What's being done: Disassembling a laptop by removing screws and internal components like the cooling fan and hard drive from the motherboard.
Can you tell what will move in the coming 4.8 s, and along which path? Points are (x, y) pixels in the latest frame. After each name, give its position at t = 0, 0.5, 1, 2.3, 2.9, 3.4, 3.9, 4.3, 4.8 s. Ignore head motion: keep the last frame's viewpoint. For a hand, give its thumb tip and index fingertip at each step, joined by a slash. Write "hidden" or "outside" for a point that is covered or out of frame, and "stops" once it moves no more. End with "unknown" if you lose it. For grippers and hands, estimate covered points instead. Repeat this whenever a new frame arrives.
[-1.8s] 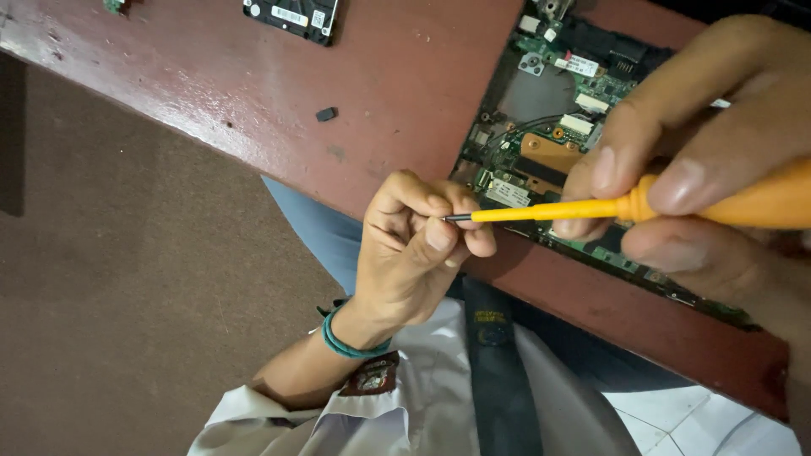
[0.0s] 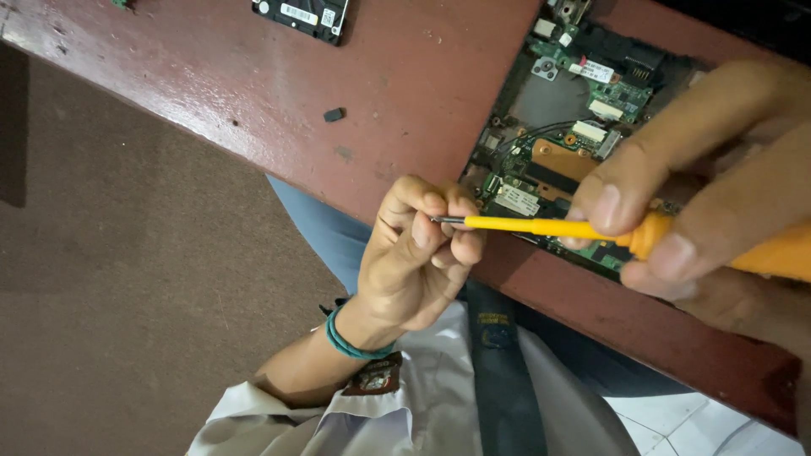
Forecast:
yellow-orange screwdriver with red cap: (653, 237) (645, 246) (639, 253) (716, 185) (662, 237) (635, 251) (633, 285) (552, 284) (545, 308)
left hand: (430, 223)/(436, 212) (429, 224)/(434, 214) (428, 231)/(431, 215) (503, 228)/(500, 210) (499, 228)/(472, 210) (499, 227)/(471, 210) (499, 231)/(469, 213) (506, 269)/(513, 208) (528, 344)/(531, 298)

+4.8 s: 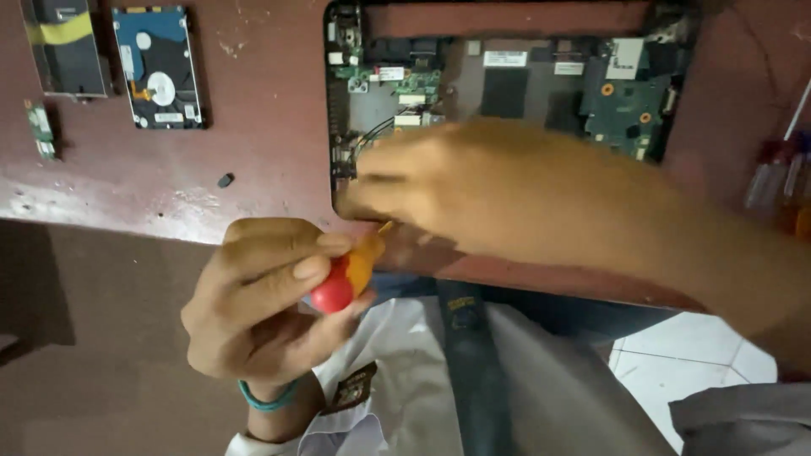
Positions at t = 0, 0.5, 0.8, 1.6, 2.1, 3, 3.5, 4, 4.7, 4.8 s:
yellow-orange screwdriver with red cap: (352, 269) (344, 327) (323, 304) (368, 279) (365, 266) (366, 288) (326, 302) (711, 92) (742, 180) (733, 188)
left hand: (362, 302)/(319, 264) (333, 297)/(307, 282) (364, 277)/(359, 256) (368, 258)/(378, 231) (354, 228)/(373, 231) (375, 248)/(373, 239) (384, 247)/(378, 208) (349, 261)/(369, 241) (232, 162)/(233, 173) (233, 165)/(247, 183)
right hand: (416, 187)/(364, 208) (327, 404)/(323, 362) (343, 349)/(256, 353) (345, 354)/(348, 304) (364, 299)/(301, 283) (348, 294)/(348, 273) (333, 298)/(320, 289) (673, 81)/(675, 118) (712, 193)/(781, 151) (708, 200)/(778, 160)

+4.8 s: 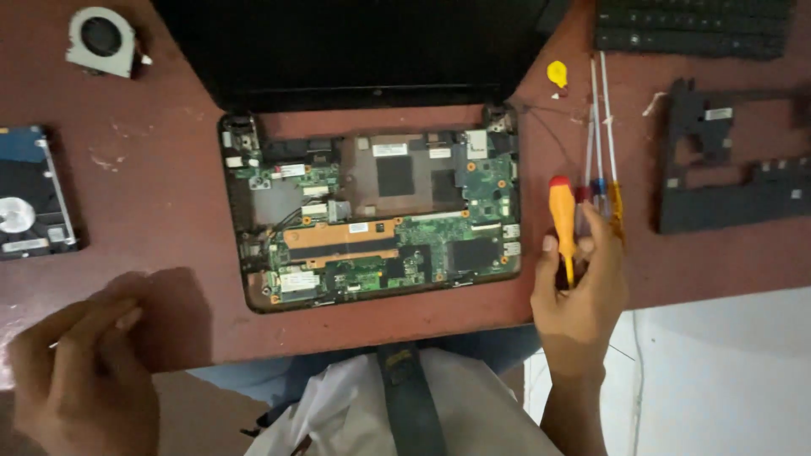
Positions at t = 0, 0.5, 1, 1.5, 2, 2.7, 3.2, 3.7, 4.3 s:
yellow-orange screwdriver with red cap: (564, 228) (543, 225) stops
left hand: (107, 291)/(129, 308) (339, 360)/(339, 339) (314, 348)/(283, 345) (266, 318)/(291, 296) (265, 310)/(293, 296) (273, 309)/(296, 294) (273, 305)/(293, 292) (269, 308)/(294, 293) (278, 305)/(306, 292)
right hand: (552, 240)/(582, 206) (401, 359)/(393, 339) (355, 308)/(350, 308) (337, 285)/(337, 280) (350, 286)/(335, 280) (343, 281)/(345, 279) (345, 282)/(348, 285) (355, 293)/(348, 275) (361, 297)/(371, 280)

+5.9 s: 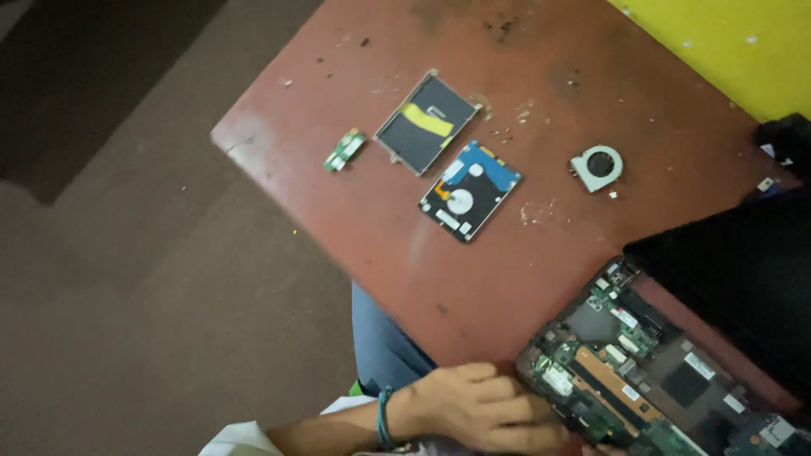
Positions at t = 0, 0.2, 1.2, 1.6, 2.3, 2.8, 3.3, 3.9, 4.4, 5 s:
small green circuit board: (343, 151) (343, 151) (343, 151) (342, 157) (462, 291) (479, 304) (519, 343) (581, 354) (591, 363) (579, 376)
left hand: (527, 432)/(564, 430) (538, 441)/(565, 413) (357, 174)/(316, 130) (336, 172)/(332, 166) (439, 307)/(445, 286) (455, 311)/(463, 292) (492, 351)/(500, 324) (541, 367)/(559, 348) (558, 386)/(576, 356) (555, 386)/(570, 356)

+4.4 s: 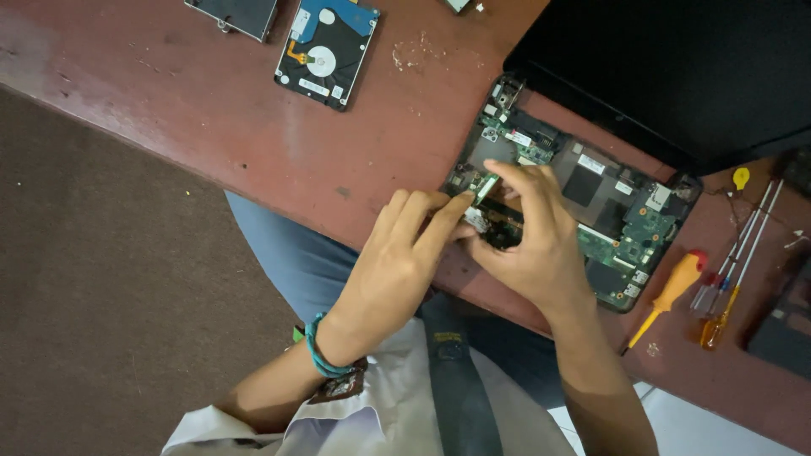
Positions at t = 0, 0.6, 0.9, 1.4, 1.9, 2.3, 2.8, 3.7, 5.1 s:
small green circuit board: (483, 194) (472, 204) (477, 189) (469, 204) (454, 205) (452, 201) (459, 197) (452, 201) (462, 196)
left hand: (463, 231)/(470, 195) (457, 228)/(466, 197) (455, 217)/(462, 189) (421, 219)/(416, 184) (412, 241)/(421, 218) (416, 240)/(427, 216) (420, 231)/(438, 207) (412, 238)/(445, 214) (451, 212)/(464, 180)
right hand: (474, 217)/(489, 165) (461, 233)/(479, 169) (463, 229)/(486, 162) (454, 228)/(485, 177) (450, 234)/(461, 184) (445, 232)/(460, 179) (447, 228)/(461, 181) (457, 223)/(457, 177) (473, 177)/(468, 178)

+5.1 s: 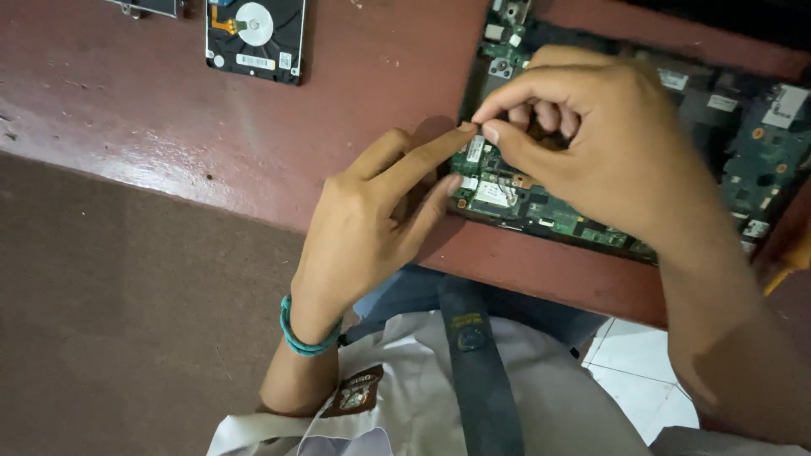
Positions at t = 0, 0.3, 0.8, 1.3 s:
left hand: (458, 180)/(468, 133) (455, 184)/(455, 124) (463, 194)/(458, 125) (454, 202)/(473, 127)
right hand: (485, 124)/(477, 128) (493, 132)/(485, 131) (477, 141)/(479, 126) (483, 121)/(480, 120)

